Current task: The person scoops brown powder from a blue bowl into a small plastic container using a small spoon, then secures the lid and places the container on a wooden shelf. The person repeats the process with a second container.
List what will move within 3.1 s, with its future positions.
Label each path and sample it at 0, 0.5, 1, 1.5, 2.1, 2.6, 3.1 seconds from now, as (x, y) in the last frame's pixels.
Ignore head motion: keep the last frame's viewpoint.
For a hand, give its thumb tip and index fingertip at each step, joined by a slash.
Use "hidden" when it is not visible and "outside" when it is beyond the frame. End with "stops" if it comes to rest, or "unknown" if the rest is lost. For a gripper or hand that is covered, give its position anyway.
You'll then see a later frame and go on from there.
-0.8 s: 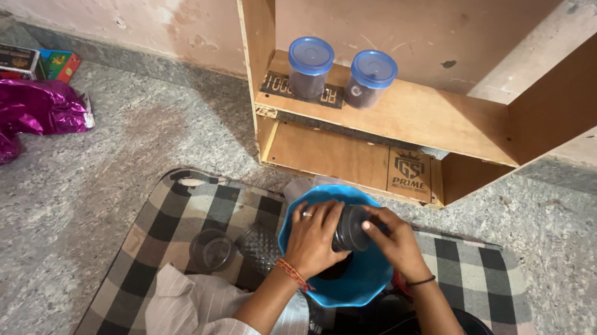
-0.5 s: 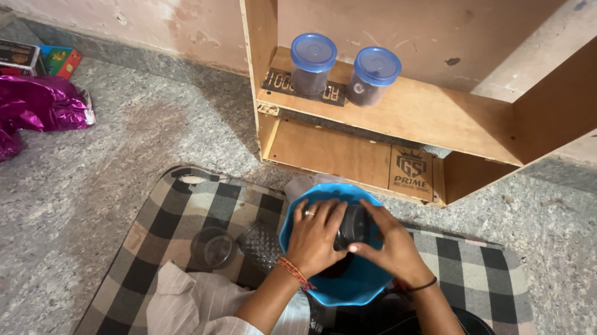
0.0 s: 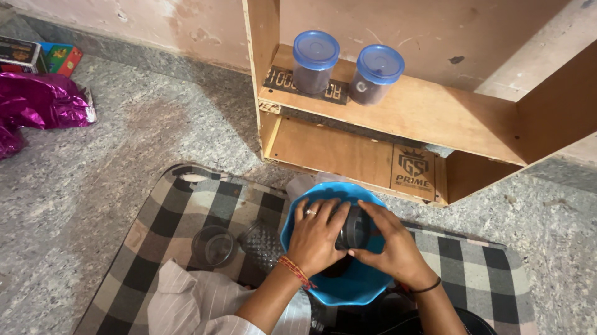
black round jar lid: (360, 228) (359, 229) (357, 232) (356, 233) (359, 232) (393, 229) hidden
right hand: (352, 254)/(360, 201) (358, 256)/(358, 205) (358, 260)/(351, 216) (364, 258)/(351, 224) (355, 257)/(360, 208) (380, 243)/(390, 196) (387, 263)/(388, 232)

